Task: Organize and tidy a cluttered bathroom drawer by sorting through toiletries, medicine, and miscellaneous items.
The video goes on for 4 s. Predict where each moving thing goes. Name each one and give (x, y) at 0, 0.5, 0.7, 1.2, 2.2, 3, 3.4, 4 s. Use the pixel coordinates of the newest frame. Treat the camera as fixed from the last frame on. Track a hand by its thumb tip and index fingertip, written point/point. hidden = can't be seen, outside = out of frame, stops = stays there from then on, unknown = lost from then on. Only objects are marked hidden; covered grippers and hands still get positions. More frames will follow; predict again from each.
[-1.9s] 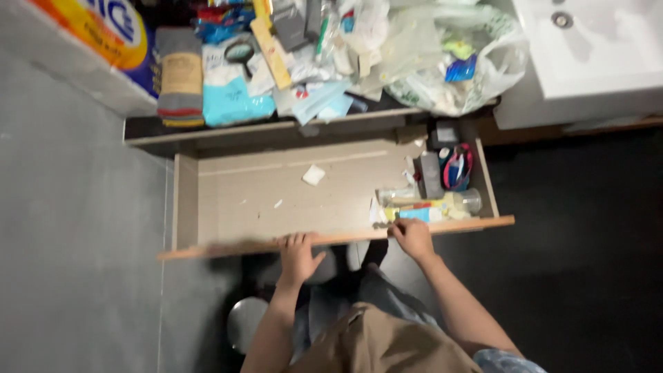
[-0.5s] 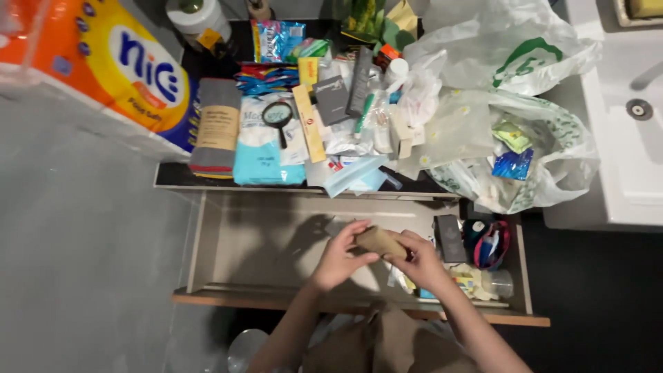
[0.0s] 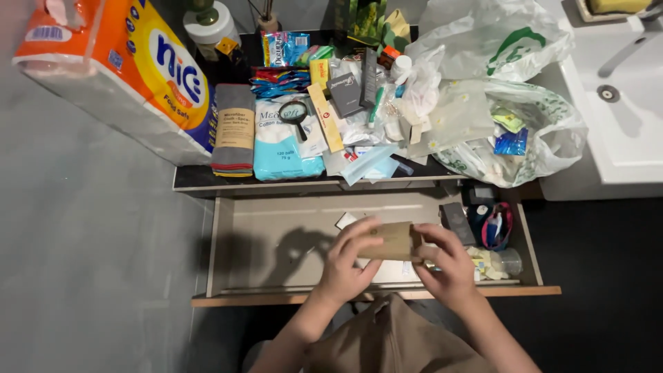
small brown cardboard box: (391, 241) (387, 279) (390, 278) (404, 258) (409, 229) (412, 225) (408, 231) (397, 239)
left hand: (383, 256)/(379, 245) (384, 272)/(388, 245) (396, 274)/(393, 242) (420, 261)/(416, 242) (403, 205)/(428, 214) (412, 214)/(414, 206) (430, 218)/(429, 226) (393, 207)/(414, 223)
right hand: (415, 259)/(417, 249) (398, 296)/(394, 283) (398, 298)/(399, 283) (426, 259)/(419, 241) (431, 201)/(422, 194) (436, 214)/(430, 204) (428, 218)/(427, 213) (415, 224)/(403, 210)

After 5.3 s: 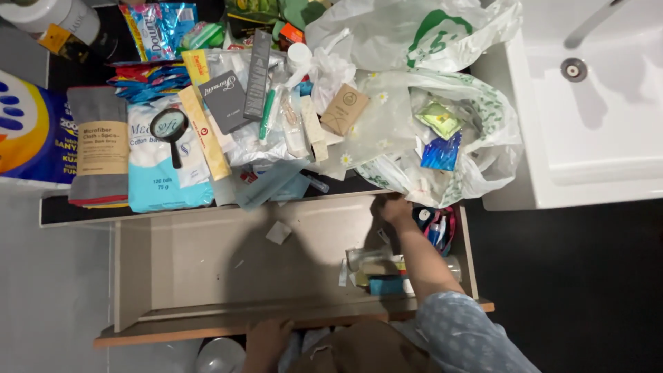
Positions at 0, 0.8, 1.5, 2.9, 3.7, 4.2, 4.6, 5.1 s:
teal floral zipper pouch: (436, 227) (436, 227) (436, 227) (429, 224) (431, 227) (355, 255) (292, 280) (251, 309)
left hand: (292, 324)/(288, 320) (289, 317)/(286, 320) (293, 312)/(288, 311) (287, 309)/(282, 314) (304, 311)/(299, 311) (343, 265)/(341, 238) (260, 243)/(303, 234) (228, 251)/(264, 250)
right hand: (378, 207)/(386, 191) (401, 208)/(407, 205) (387, 233)/(386, 216) (431, 251)/(431, 245) (428, 245)/(430, 238) (367, 289)/(367, 284) (307, 340)/(314, 313) (270, 364)/(263, 350)

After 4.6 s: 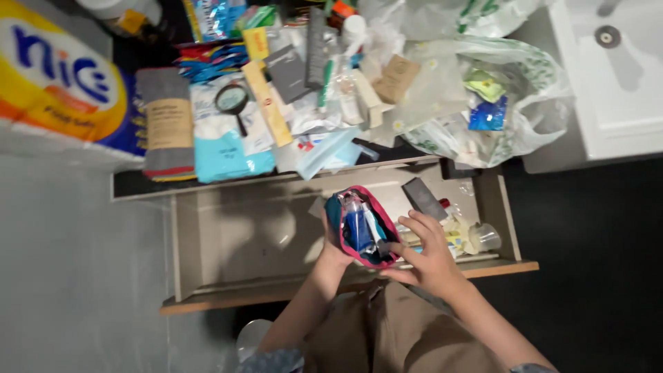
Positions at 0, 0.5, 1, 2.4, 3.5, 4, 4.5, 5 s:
teal floral zipper pouch: (362, 226) (327, 251) (310, 269) (313, 290) (292, 272) (288, 274) (291, 272) (289, 266)
left hand: (318, 205)/(358, 196) (291, 212)/(326, 209) (281, 228)/(333, 215) (300, 239)/(332, 235) (287, 242)/(284, 237) (286, 252)/(281, 246) (289, 259)/(284, 254) (274, 264)/(266, 262)
right hand: (383, 273)/(391, 246) (350, 296)/(347, 279) (308, 302)/(296, 275) (314, 231)/(312, 230) (317, 235)/(313, 234) (310, 249)/(309, 235) (318, 245)/(321, 246) (336, 233)/(338, 236)

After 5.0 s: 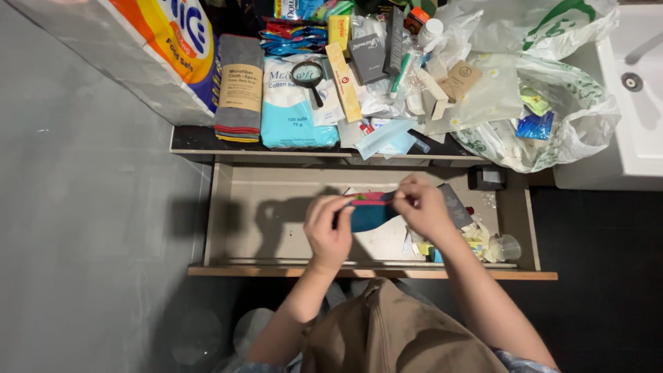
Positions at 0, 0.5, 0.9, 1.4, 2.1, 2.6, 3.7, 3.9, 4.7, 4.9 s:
teal floral zipper pouch: (369, 210) (364, 212) (334, 217) (345, 227) (344, 61) (327, 60) stops
clear plastic cup: (504, 248) (504, 248) (504, 248) (504, 248) (504, 248) (504, 248) (491, 235) (488, 233) (456, 68) (440, 64)
left hand: (354, 208)/(350, 202) (315, 196)/(319, 192) (316, 174)/(322, 167) (346, 201)/(353, 191) (298, 237)/(301, 228) (315, 232)/(315, 226) (386, 219)/(382, 210) (390, 219)/(385, 211) (366, 228)/(362, 221) (356, 231)/(352, 223)
right hand: (397, 199)/(398, 203) (418, 233)/(415, 208) (394, 217)/(393, 184) (378, 212)/(379, 217) (365, 73)/(365, 73) (382, 196)/(393, 168) (501, 235)/(507, 227) (493, 236)/(501, 224) (463, 94)/(472, 73) (451, 88)/(449, 60)

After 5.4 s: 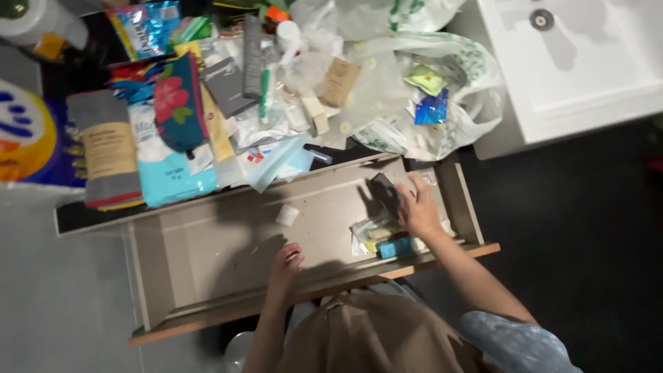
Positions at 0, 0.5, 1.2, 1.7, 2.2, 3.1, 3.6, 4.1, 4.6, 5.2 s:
dark gray rectangular box: (385, 193) (381, 204) (337, 250) (305, 251) (288, 226) (279, 67) stops
left hand: (299, 255)/(297, 246) (305, 256)/(303, 246) (318, 244)/(312, 233) (273, 253)/(262, 233) (261, 255)/(252, 230) (264, 277)/(253, 260) (295, 306)/(276, 286) (294, 316)/(276, 294) (291, 316)/(274, 290) (288, 307)/(274, 284)
right hand: (403, 200)/(401, 183) (377, 231)/(402, 208) (365, 263)/(347, 241) (332, 265)/(308, 237) (321, 238)/(295, 206) (307, 210)/(297, 206) (392, 253)/(390, 223) (390, 246)/(385, 218) (376, 257)/(370, 232) (390, 239)/(374, 225)

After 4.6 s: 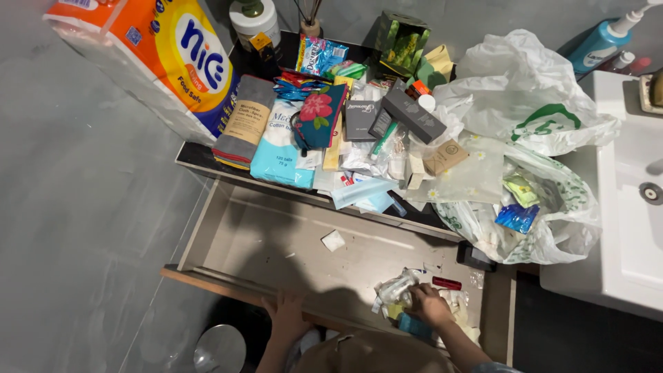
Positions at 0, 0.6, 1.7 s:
left hand: (309, 321)/(305, 291) (310, 312)/(307, 286) (325, 312)/(322, 284)
right hand: (406, 311)/(409, 286) (425, 302)/(415, 282) (450, 300)/(453, 285)

